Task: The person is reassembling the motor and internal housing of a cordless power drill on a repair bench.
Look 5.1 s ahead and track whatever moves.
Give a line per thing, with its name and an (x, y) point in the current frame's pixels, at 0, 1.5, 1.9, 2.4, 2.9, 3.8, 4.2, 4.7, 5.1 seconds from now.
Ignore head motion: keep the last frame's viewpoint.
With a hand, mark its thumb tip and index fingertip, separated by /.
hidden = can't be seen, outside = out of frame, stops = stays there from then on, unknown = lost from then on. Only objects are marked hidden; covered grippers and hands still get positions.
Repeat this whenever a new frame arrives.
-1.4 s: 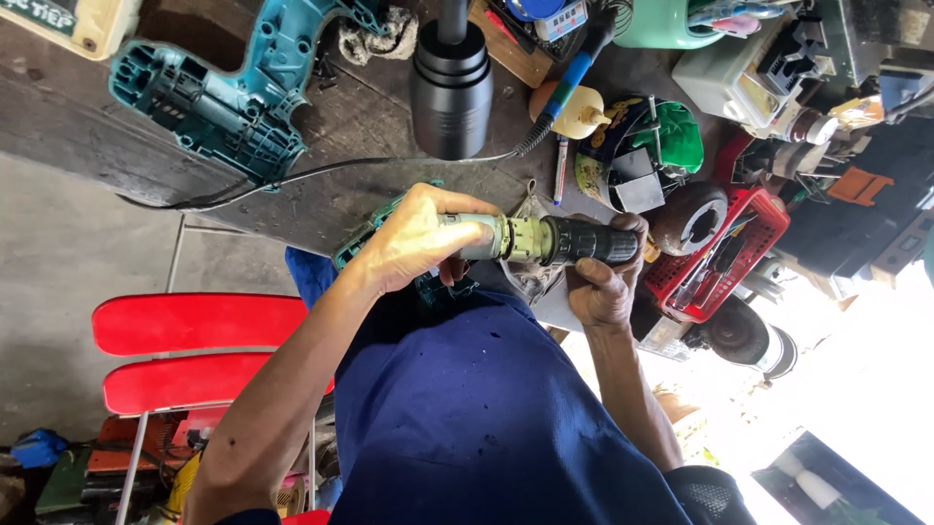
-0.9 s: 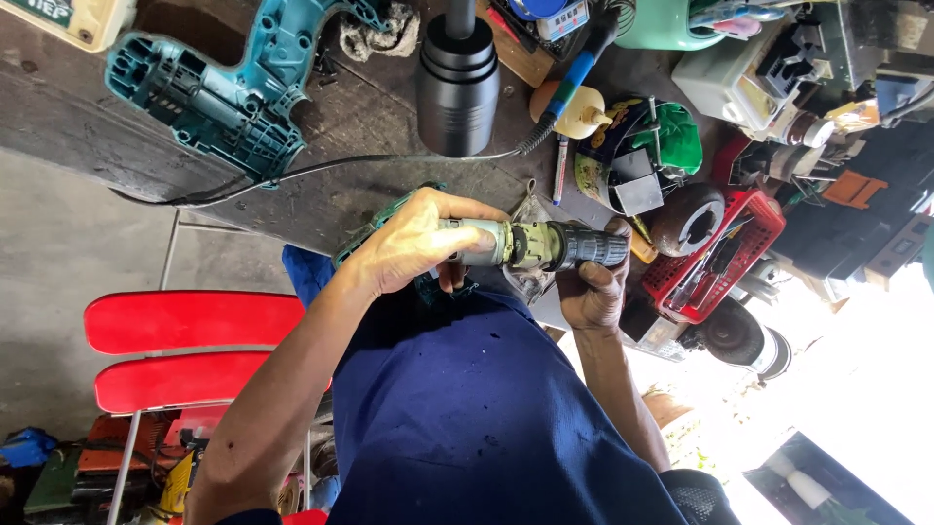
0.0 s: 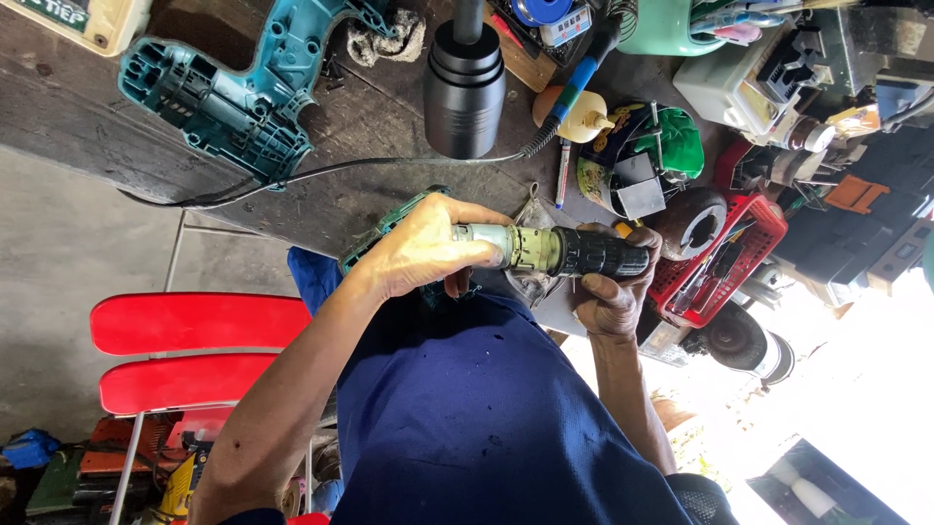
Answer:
drill motor, gearbox and chuck assembly: (546, 249) (533, 242) (535, 237) (538, 243) (534, 250) (533, 244) (540, 241) (535, 227) (539, 229)
left hand: (497, 261)/(513, 226) (489, 259)/(508, 225) (480, 254)/(502, 224) (485, 266)/(506, 222) (479, 272)/(500, 230) (483, 264)/(500, 224) (488, 261)/(503, 224) (482, 262)/(500, 217) (486, 255)/(500, 213)
right hand: (579, 276)/(634, 239) (585, 251)/(600, 225) (576, 257)/(606, 220) (587, 238)/(587, 205) (561, 277)/(551, 231) (551, 278)/(567, 225) (537, 267)/(550, 215) (540, 241)/(550, 203) (544, 237)/(558, 204)

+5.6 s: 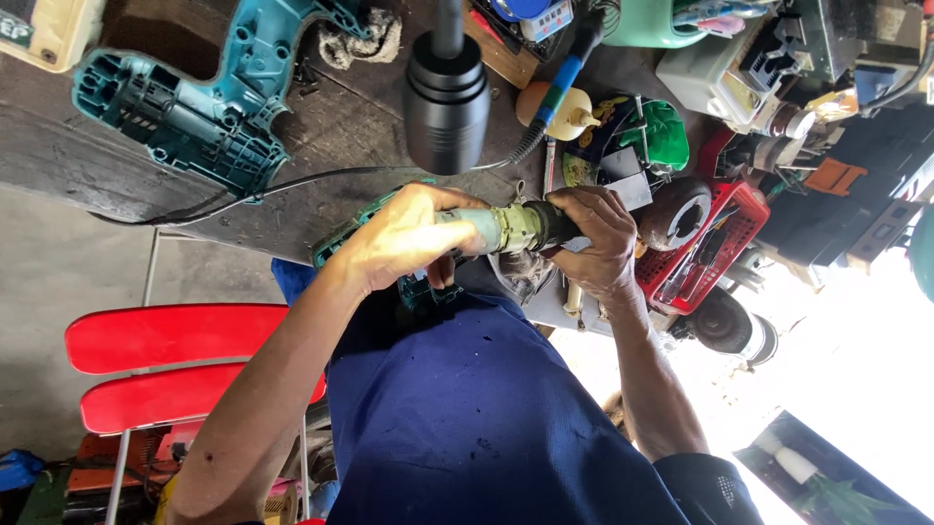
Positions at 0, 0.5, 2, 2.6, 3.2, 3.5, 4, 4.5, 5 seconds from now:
drill motor, gearbox and chuck assembly: (531, 226) (519, 217) (523, 225) (520, 232) (519, 238) (518, 240) (516, 242) (519, 247) (531, 265)
left hand: (477, 247)/(492, 226) (485, 227)/(486, 232) (464, 263)/(478, 224) (462, 263)/(481, 227) (463, 267)/(482, 231) (464, 269)/(481, 232) (462, 271)/(481, 233) (474, 280)/(491, 230) (495, 294)/(506, 244)
right hand: (533, 234)/(549, 199) (513, 240)/(532, 190) (524, 216)/(555, 203) (524, 222)/(546, 203) (510, 231)/(538, 208) (503, 230)/(528, 206) (506, 227)/(527, 208) (536, 232)/(537, 214) (541, 287)/(556, 218)

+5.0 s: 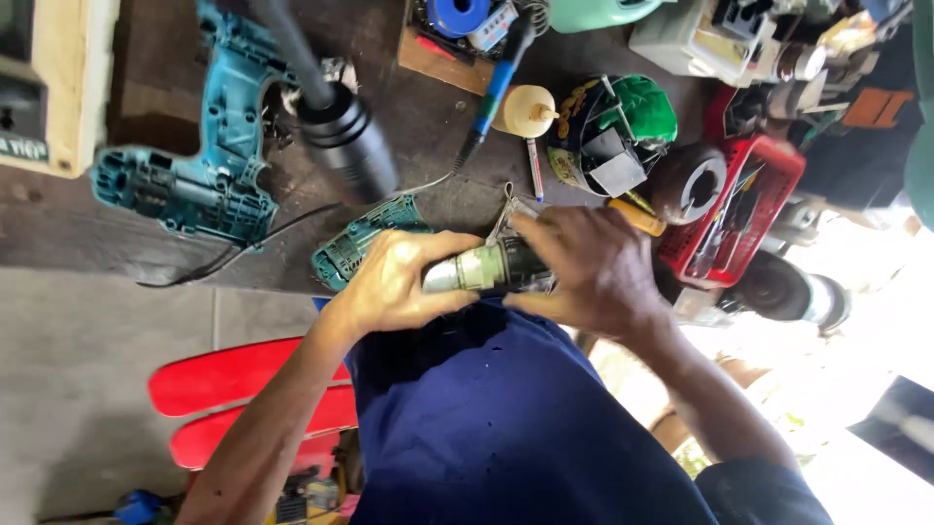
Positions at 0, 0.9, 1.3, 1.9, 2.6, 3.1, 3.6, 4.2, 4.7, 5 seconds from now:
drill motor, gearbox and chuck assembly: (506, 265) (499, 289) (503, 291) (501, 287) (495, 287) (493, 286) (490, 284) (487, 283) (495, 285) (498, 279)
left hand: (477, 298)/(482, 249) (455, 304)/(445, 270) (451, 288)/(438, 287) (453, 290)/(439, 282) (461, 293)/(446, 287) (456, 292)/(448, 286) (452, 295)/(446, 285) (449, 295)/(443, 282) (445, 318)/(451, 272) (446, 311)/(449, 266)
right hand: (519, 285)/(520, 217) (538, 272)/(515, 252) (548, 267)/(521, 257) (541, 268)/(523, 259) (513, 283)/(508, 285) (511, 288)/(503, 283) (505, 288)/(497, 282) (503, 284)/(491, 277) (500, 302)/(485, 257) (518, 303)/(515, 254)

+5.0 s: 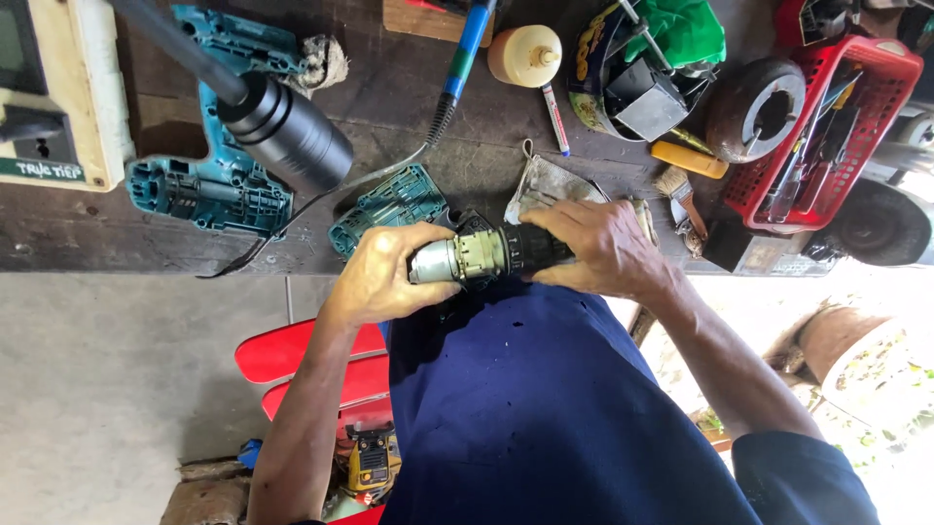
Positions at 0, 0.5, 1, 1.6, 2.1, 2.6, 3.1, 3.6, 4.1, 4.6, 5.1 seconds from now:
drill motor, gearbox and chuck assembly: (508, 249) (488, 250) (490, 244) (496, 246) (449, 167) (477, 195) (439, 249) (411, 302) (353, 309) (322, 281) (312, 284)
teal drill housing half with trigger switch: (403, 216) (403, 216) (403, 216) (403, 216) (473, 242) (483, 243) (502, 250) (484, 261) (440, 242) (434, 231) (434, 231)
black battery connector plate with red wire: (473, 223) hidden hidden hidden (504, 241) (519, 254) (546, 255) (530, 258) (471, 201) (473, 190) (473, 190)
left hand: (454, 286)/(455, 240) (467, 296)/(457, 229) (468, 280)/(455, 233) (483, 282)/(465, 232) (469, 218)/(460, 205) (504, 231)/(493, 221) (450, 244)/(461, 243) (403, 286)/(421, 287) (338, 302)/(370, 296) (308, 276)/(342, 270) (310, 279)/(337, 264)
right hand: (532, 273)/(524, 221) (502, 280)/(498, 221) (547, 225)/(545, 235) (544, 249)/(533, 227) (508, 266)/(514, 250) (463, 312)/(468, 303) (528, 313)/(520, 294) (525, 322)/(580, 279) (512, 272)/(534, 238) (531, 253)/(550, 235) (401, 317)/(413, 277)

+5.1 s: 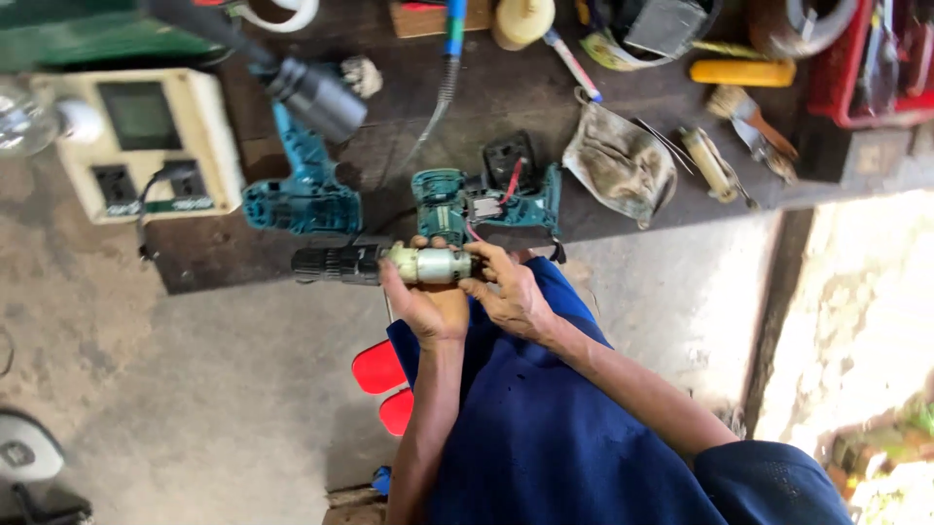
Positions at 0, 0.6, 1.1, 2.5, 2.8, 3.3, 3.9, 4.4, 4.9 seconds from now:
drill motor, gearbox and chuck assembly: (382, 264) (379, 269) (376, 270) (471, 235) (464, 220) (451, 231) (488, 232) (450, 203) (442, 208)
teal drill housing half with trigger switch: (482, 206) (482, 206) (489, 214) (541, 226) (537, 227) (538, 228) (482, 239) stops
black battery connector plate with red wire: (509, 160) (509, 160) (514, 170) (553, 192) (553, 195) (564, 200) (559, 210) stops
left hand: (380, 260)/(401, 245) (411, 268)/(398, 240) (405, 272)/(398, 252) (473, 252)/(489, 218) (477, 225)/(475, 213) (463, 240)/(460, 217) (500, 253)/(494, 214) (471, 235)/(470, 211) (457, 241)/(461, 219)
right hand: (463, 283)/(467, 246) (486, 278)/(489, 247) (539, 245)/(552, 178) (569, 242)/(589, 215) (556, 247)/(578, 218) (563, 237)/(588, 223) (398, 224)/(398, 213) (294, 163)/(294, 130) (453, 280)/(455, 238)

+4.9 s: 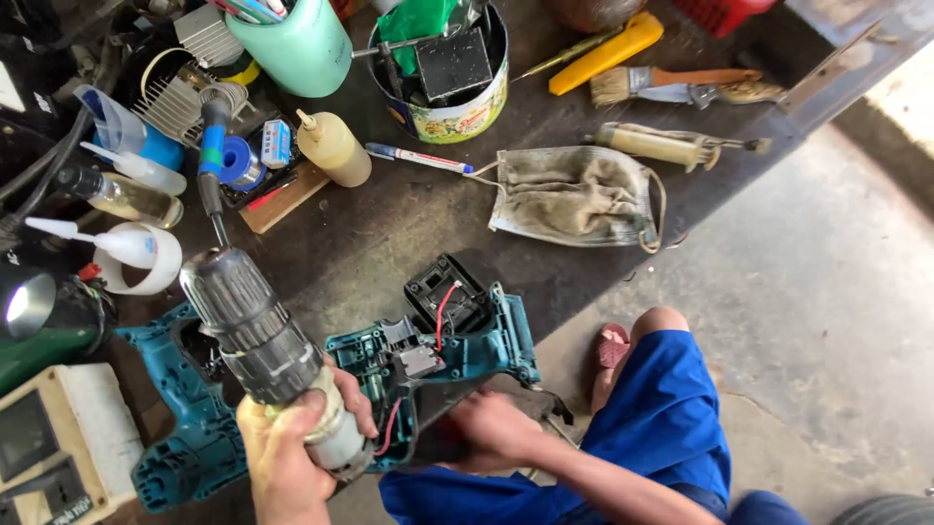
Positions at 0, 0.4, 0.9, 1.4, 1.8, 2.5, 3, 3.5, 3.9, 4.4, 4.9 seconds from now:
drill motor, gearbox and chuck assembly: (280, 365) (278, 372) (271, 383) (264, 379) (263, 380) (270, 386) (228, 403) (227, 413) (238, 408) (238, 407) (144, 404)
black battery connector plate with red wire: (445, 293) (445, 293) (445, 293) (445, 293) (433, 352) (443, 406) (390, 374) (409, 475) (409, 475) (452, 402) (429, 436)
black and red battery pack: (442, 435) (682, 430) (431, 224) (402, 244) (402, 244) (402, 244) (402, 244) (395, 243) (422, 246) (411, 247) (411, 247)
left hand: (324, 399)/(333, 368) (316, 402)/(323, 378) (308, 421)/(315, 405) (303, 410)/(311, 399) (303, 406)/(311, 396) (310, 409)/(319, 402) (274, 422)/(291, 391) (276, 437)/(290, 404) (287, 433)/(297, 403) (286, 436)/(299, 399) (234, 435)/(244, 386)
right hand: (440, 466)/(421, 406) (714, 453)/(679, 389) (489, 234)/(420, 185) (445, 369)/(423, 291) (452, 342)/(446, 314) (499, 353)/(487, 337) (430, 320)/(417, 278) (358, 268)/(423, 172) (422, 248)/(368, 223) (472, 343)/(497, 277) (448, 285)/(440, 235)

